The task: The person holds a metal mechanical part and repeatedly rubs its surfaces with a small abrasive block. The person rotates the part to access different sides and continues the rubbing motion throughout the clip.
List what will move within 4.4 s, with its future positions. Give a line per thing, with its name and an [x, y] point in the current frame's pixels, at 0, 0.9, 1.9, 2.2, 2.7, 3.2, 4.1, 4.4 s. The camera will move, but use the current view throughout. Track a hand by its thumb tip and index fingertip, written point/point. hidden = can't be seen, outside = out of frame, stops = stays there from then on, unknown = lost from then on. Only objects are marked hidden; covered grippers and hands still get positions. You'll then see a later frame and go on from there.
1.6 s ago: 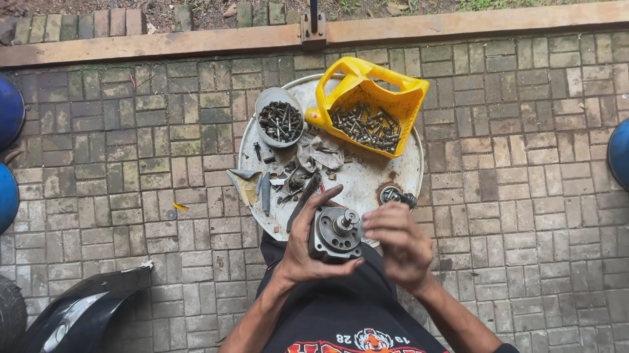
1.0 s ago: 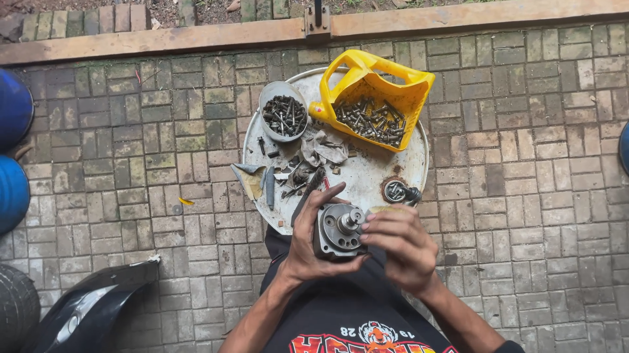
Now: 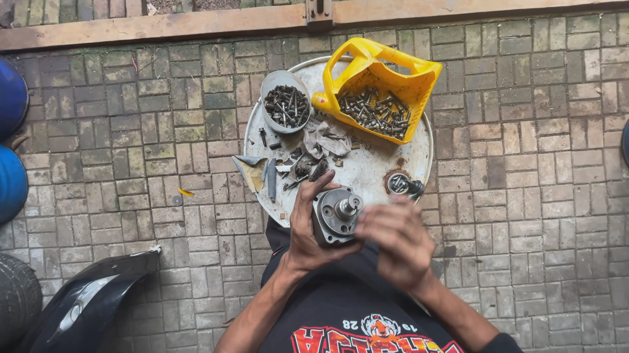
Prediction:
small gray abrasive pad: hidden hidden [367, 223] [375, 218] [366, 231] [370, 213] [380, 203] [387, 197]
left hand: [364, 234]/[328, 175] [360, 235]/[324, 174] [365, 240]/[329, 178] [367, 246]/[331, 176] [364, 246]/[328, 172] [365, 234]/[326, 172] [369, 244]/[331, 173] [371, 255]/[335, 173]
right hand: [374, 226]/[355, 233] [367, 233]/[346, 234] [360, 243]/[358, 231] [377, 220]/[362, 221] [375, 233]/[363, 230] [369, 236]/[360, 221] [383, 225]/[364, 218] [394, 217]/[370, 217]

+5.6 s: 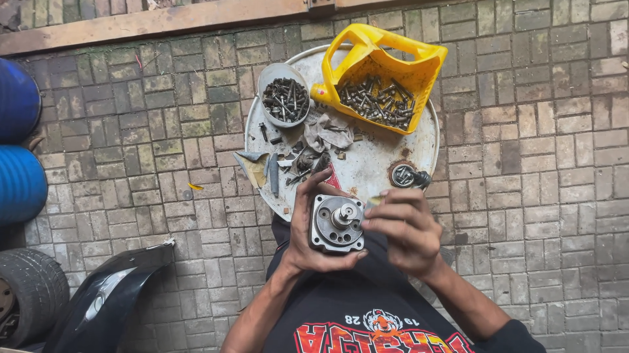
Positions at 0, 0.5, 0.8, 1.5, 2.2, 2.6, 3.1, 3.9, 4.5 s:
square metal pump head with shaft: [337, 223] [345, 232] [337, 224] [338, 222] [340, 218] [338, 211] [336, 208] [338, 214] [350, 195]
small gray abrasive pad: [375, 204] [384, 207] [381, 210] [369, 218] [368, 219] [353, 228] [355, 224] [372, 203] [361, 165]
left hand: [363, 253]/[327, 175] [366, 267]/[335, 177] [363, 256]/[327, 174] [364, 247]/[324, 175] [370, 238]/[318, 183] [359, 220]/[312, 187] [365, 218]/[312, 177] [366, 217]/[313, 181] [390, 238]/[319, 176]
right hand: [378, 221]/[365, 222] [391, 212]/[373, 226] [383, 231]/[376, 229] [373, 247]/[360, 233] [375, 235]/[359, 229] [371, 239]/[345, 238] [361, 232]/[344, 242] [380, 206]/[363, 210] [372, 162]/[368, 155]

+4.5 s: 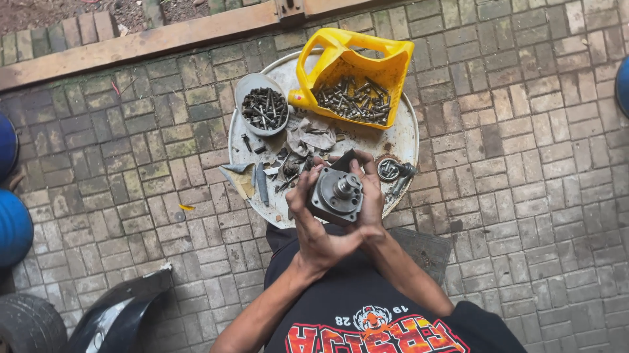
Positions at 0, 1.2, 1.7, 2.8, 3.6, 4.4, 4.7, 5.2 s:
square metal pump head with shaft: [336, 193] [330, 211] [334, 217] [341, 221] [343, 224] [342, 228] [343, 228] [346, 232]
small gray abrasive pad: [344, 163] [372, 203] [364, 202] hidden [375, 216] [380, 204] [372, 217] [375, 224]
left hand: [379, 230]/[302, 178] [361, 237]/[323, 185] [362, 241]/[330, 190] [369, 248]/[342, 197] [370, 255]/[345, 199] [372, 258]/[345, 201] [373, 261]/[349, 202] [376, 271]/[356, 206]
right hand: [354, 159]/[349, 153] [367, 207]/[367, 205] [381, 225]/[354, 218] [382, 255]/[363, 250] [369, 244]/[366, 247] [374, 234]/[366, 226] [369, 245]/[367, 246] [391, 260]/[369, 254]

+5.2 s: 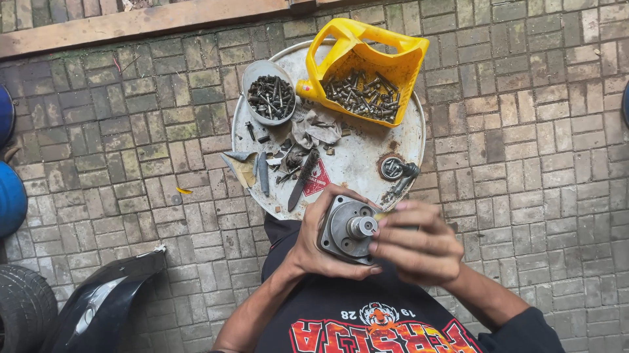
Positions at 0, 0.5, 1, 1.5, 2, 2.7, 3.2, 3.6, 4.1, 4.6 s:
square metal pump head with shaft: [349, 229] [346, 231] [342, 226] [342, 226] [336, 213] [334, 211] [331, 207] [324, 204] stops
small gray abrasive pad: [379, 224] [371, 240] [363, 245] [374, 211] [364, 210] [361, 214] [357, 217] [382, 181] [375, 185] [374, 200]
left hand: [377, 270]/[360, 204] [362, 270]/[353, 203] [364, 260]/[349, 199] [371, 264]/[349, 199] [367, 235]/[333, 191] [364, 227]/[329, 186] [360, 227]/[326, 187] [361, 226]/[318, 180] [361, 225]/[322, 179] [357, 220]/[317, 181]
right hand: [393, 261]/[370, 253] [385, 276]/[360, 265] [386, 275]/[360, 254] [384, 245]/[364, 233] [361, 239]/[354, 227] [364, 239]/[351, 230] [362, 245]/[342, 244] [382, 176]/[381, 166] [369, 191]/[387, 164] [370, 208]/[384, 200]

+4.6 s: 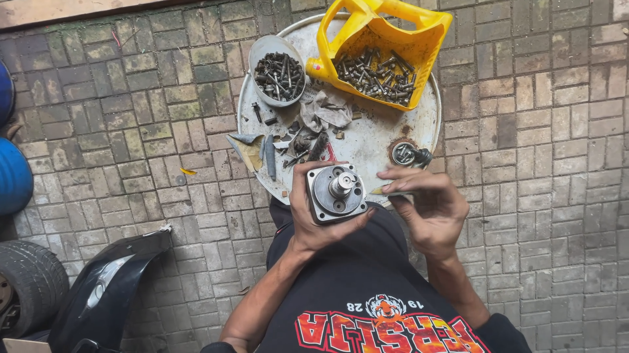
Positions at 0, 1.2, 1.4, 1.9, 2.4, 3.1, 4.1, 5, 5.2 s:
small gray abrasive pad: [389, 190] [365, 220] [410, 212] [390, 193] [396, 179] [389, 176] [389, 173] [395, 178] [393, 178]
left hand: [370, 210]/[330, 168] [370, 226]/[333, 179] [370, 219]/[331, 175] stops
right hand: [385, 198]/[400, 190] [372, 229]/[356, 235] [410, 219]/[412, 214] [398, 201]/[412, 202] [400, 183]/[398, 154] [400, 178]/[397, 162] [388, 170]/[390, 164] [397, 165]/[385, 173] [392, 162]/[379, 169]

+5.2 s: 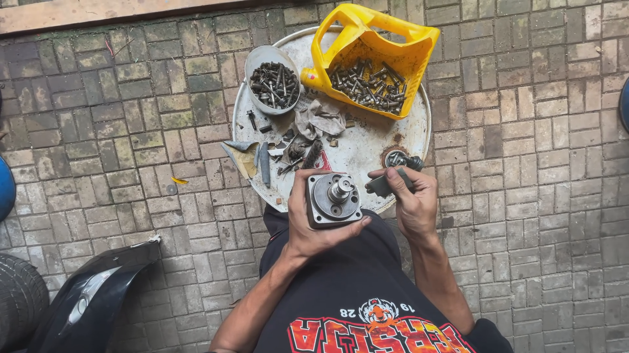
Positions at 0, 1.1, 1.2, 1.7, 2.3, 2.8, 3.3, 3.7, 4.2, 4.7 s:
square metal pump head with shaft: [333, 199] [337, 186] [337, 186] [341, 195] [320, 203] [295, 192] [290, 190] [298, 192] [299, 196] [317, 208]
small gray abrasive pad: [388, 182] [389, 175] [396, 166] [417, 170] [352, 239] [310, 247] [313, 235] [325, 232] [310, 247] [327, 253]
left hand: [363, 222]/[328, 178] [370, 207]/[331, 161] [373, 214]/[332, 163] [379, 214]/[335, 170] [353, 229]/[313, 170] [311, 216]/[291, 156] [316, 230]/[290, 156] [328, 229]/[296, 163] [316, 233]/[295, 162] [339, 240]/[313, 175]
right hand: [388, 167]/[374, 174] [403, 153]/[380, 157] [387, 164]/[382, 143] [391, 175]/[410, 149] [361, 238]/[347, 224] [316, 259]/[308, 234] [316, 248]/[314, 214] [331, 260]/[322, 214] [316, 253]/[308, 232] [332, 262]/[328, 242]

